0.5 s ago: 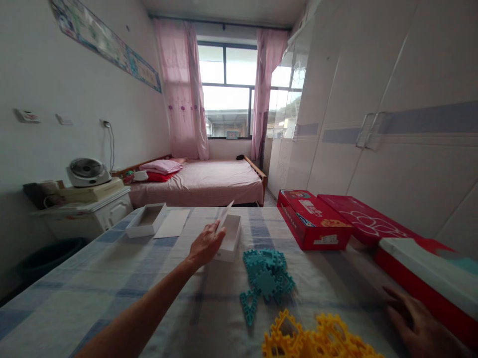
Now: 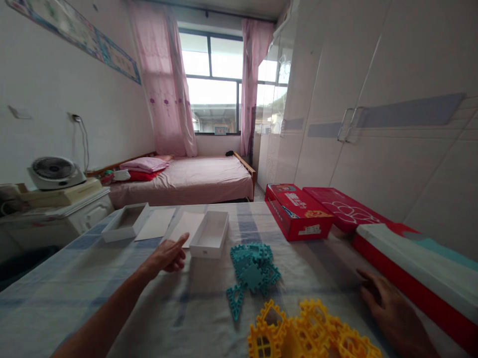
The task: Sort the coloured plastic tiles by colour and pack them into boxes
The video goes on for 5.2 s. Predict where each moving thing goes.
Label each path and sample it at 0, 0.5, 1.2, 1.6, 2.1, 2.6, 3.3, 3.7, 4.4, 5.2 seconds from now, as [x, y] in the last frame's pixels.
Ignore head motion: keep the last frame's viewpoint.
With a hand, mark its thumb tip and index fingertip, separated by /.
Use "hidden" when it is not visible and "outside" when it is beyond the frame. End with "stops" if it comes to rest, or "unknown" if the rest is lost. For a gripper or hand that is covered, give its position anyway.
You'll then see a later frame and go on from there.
small white box: [211, 235] [224, 235] [227, 233] [231, 236] [231, 237] [228, 238] [224, 236] [222, 232] [227, 236] [224, 234]
bunch of teal tiles: [254, 266] [254, 266] [262, 257] [264, 231] [212, 237] stops
teal triangular tile: [235, 300] [235, 300] [235, 300] [235, 300] [235, 300] [235, 300] [235, 300] [235, 300] [235, 300] [229, 280]
left hand: [192, 233]/[186, 255] [210, 248]/[210, 257] [214, 244]/[217, 252] [217, 242]/[221, 247] [215, 241]/[221, 245] [213, 242]/[217, 248] [206, 238]/[211, 244] stops
right hand: [362, 285]/[357, 271] [301, 271]/[296, 246] [259, 256]/[261, 240] [262, 221]/[267, 217] [257, 257]/[261, 237] [263, 272]/[263, 260] [235, 222]/[240, 221] [242, 266]/[247, 253] [241, 275]/[248, 263] [243, 281]/[246, 274]

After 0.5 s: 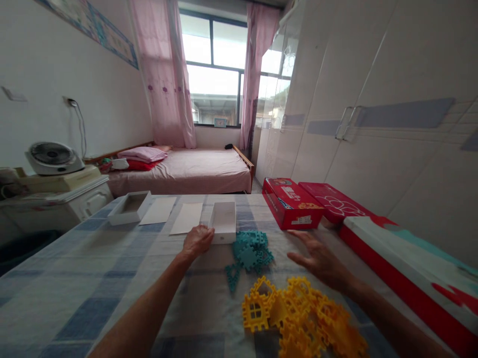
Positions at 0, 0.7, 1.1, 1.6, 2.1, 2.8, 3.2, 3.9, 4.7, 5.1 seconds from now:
small white box: [223, 223] [226, 221] [230, 224] [229, 225] [227, 226] [223, 224] [221, 221] [226, 224] [222, 223] [242, 232]
bunch of teal tiles: [252, 251] [257, 242] [261, 218] [215, 221] stops
teal triangular tile: [232, 276] [232, 276] [232, 276] [232, 276] [232, 276] [232, 276] [232, 276] [232, 276] [226, 260] hidden
left hand: [210, 234]/[209, 242] [213, 231]/[216, 238] [216, 230]/[219, 234] [215, 228]/[220, 233] [213, 229]/[216, 235] [206, 225]/[211, 232] [204, 224]/[210, 229] [209, 226]/[214, 231] [206, 224]/[211, 231] [224, 232]/[229, 239]
right hand: [291, 255]/[288, 234] [254, 242]/[256, 229] [258, 211]/[263, 208] [252, 243]/[256, 227] [258, 256]/[257, 246] [234, 212]/[238, 211] [239, 251]/[244, 240] [237, 257]/[244, 248] [239, 263]/[242, 257] [252, 217]/[257, 212]

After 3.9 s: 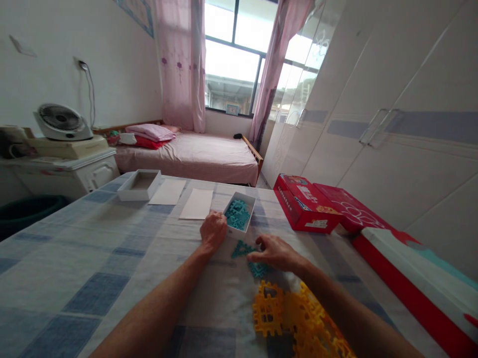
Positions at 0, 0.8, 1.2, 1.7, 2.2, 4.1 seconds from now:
small white box: [238, 216] [234, 213] [254, 226] [256, 231] [256, 231] [337, 277]
flat white printed lid: [197, 204] [197, 204] [197, 204] [200, 201] [203, 203] [338, 262]
left hand: [221, 215]/[225, 221] [218, 213]/[222, 220] [237, 224]/[241, 231] [214, 210]/[203, 205] [207, 215]/[200, 214] [336, 294]/[346, 265]
right hand: [250, 252]/[256, 243] [252, 257]/[254, 252] [270, 212]/[274, 208] [332, 254]/[324, 250] [318, 250]/[309, 244] [353, 277]/[338, 251]

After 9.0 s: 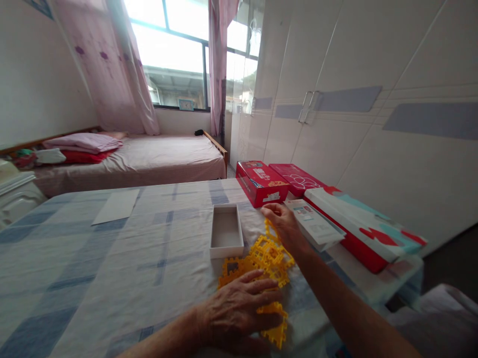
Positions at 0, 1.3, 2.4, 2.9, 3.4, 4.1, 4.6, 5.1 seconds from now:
bunch of yellow tiles: [270, 259] [270, 259] [272, 245] [224, 223] [223, 230] stops
yellow square tile: hidden hidden hidden hidden hidden [293, 263] [225, 223] [225, 219]
left hand: [271, 353]/[281, 321] [229, 245]/[237, 238] [222, 244]/[231, 233] [211, 231]/[216, 219] [216, 235]/[223, 223] [220, 240]/[225, 238] [211, 232]/[216, 223] [218, 234]/[223, 227]
right hand: [262, 209]/[262, 210] [268, 293]/[258, 242] [275, 234]/[276, 229] [225, 206]/[225, 205] [240, 214]/[235, 212] [294, 262]/[290, 253] [231, 218]/[229, 212] [234, 221]/[224, 215]

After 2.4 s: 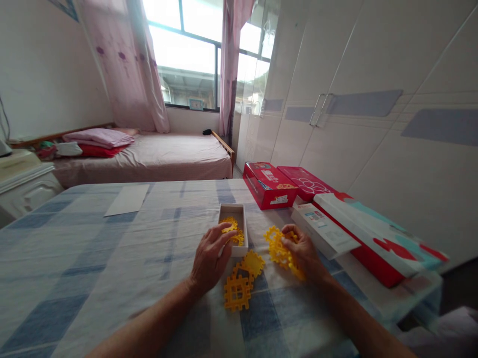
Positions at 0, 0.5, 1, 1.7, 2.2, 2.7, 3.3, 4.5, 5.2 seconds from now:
bunch of yellow tiles: [282, 249] [233, 223] [232, 230] stops
yellow window tile: [238, 292] [238, 292] [238, 292] [238, 292] [238, 292] [238, 292] [238, 292] [238, 292] [243, 307]
yellow arch frame tile: [243, 275] [243, 275] [243, 275] [243, 275] [243, 275] [243, 275] [243, 275] [243, 275] [253, 232]
yellow solid square tile: [253, 264] [253, 264] [253, 264] [253, 264] [253, 264] [253, 264] [253, 262] [228, 218] hidden
yellow square tile: hidden hidden hidden [300, 269] [232, 223] [232, 219] hidden hidden hidden
left hand: [229, 244]/[238, 234] [219, 230]/[223, 218] [223, 234]/[231, 223] [227, 239]/[232, 238] [218, 231]/[224, 223] [225, 233]/[231, 227] [231, 239]/[238, 231] [228, 238]/[235, 235] [242, 310]/[239, 287]
right hand: [283, 238]/[284, 233] [233, 206]/[234, 205] [249, 215]/[243, 212] [302, 268]/[298, 259] [238, 219]/[237, 212] [241, 222]/[232, 215] [257, 270]/[254, 252] [271, 293]/[258, 265] [255, 234]/[256, 229]

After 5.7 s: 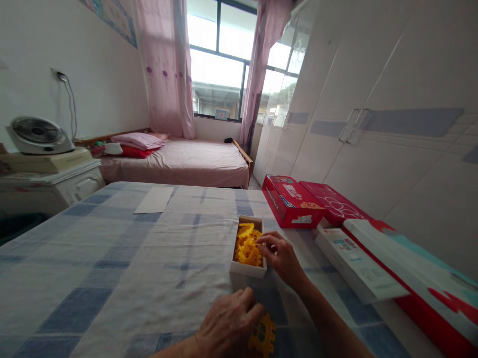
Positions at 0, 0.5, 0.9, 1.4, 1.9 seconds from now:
yellow window tile: [261, 334] [257, 236] [248, 229] stops
left hand: outside/[260, 319] [257, 244]/[256, 226] [242, 226]/[245, 226] [243, 224]/[245, 227] [245, 222]/[244, 226]
right hand: [261, 246]/[255, 244] [274, 237]/[269, 231] [261, 245]/[257, 237] [267, 239]/[264, 236] [264, 226]/[262, 225]

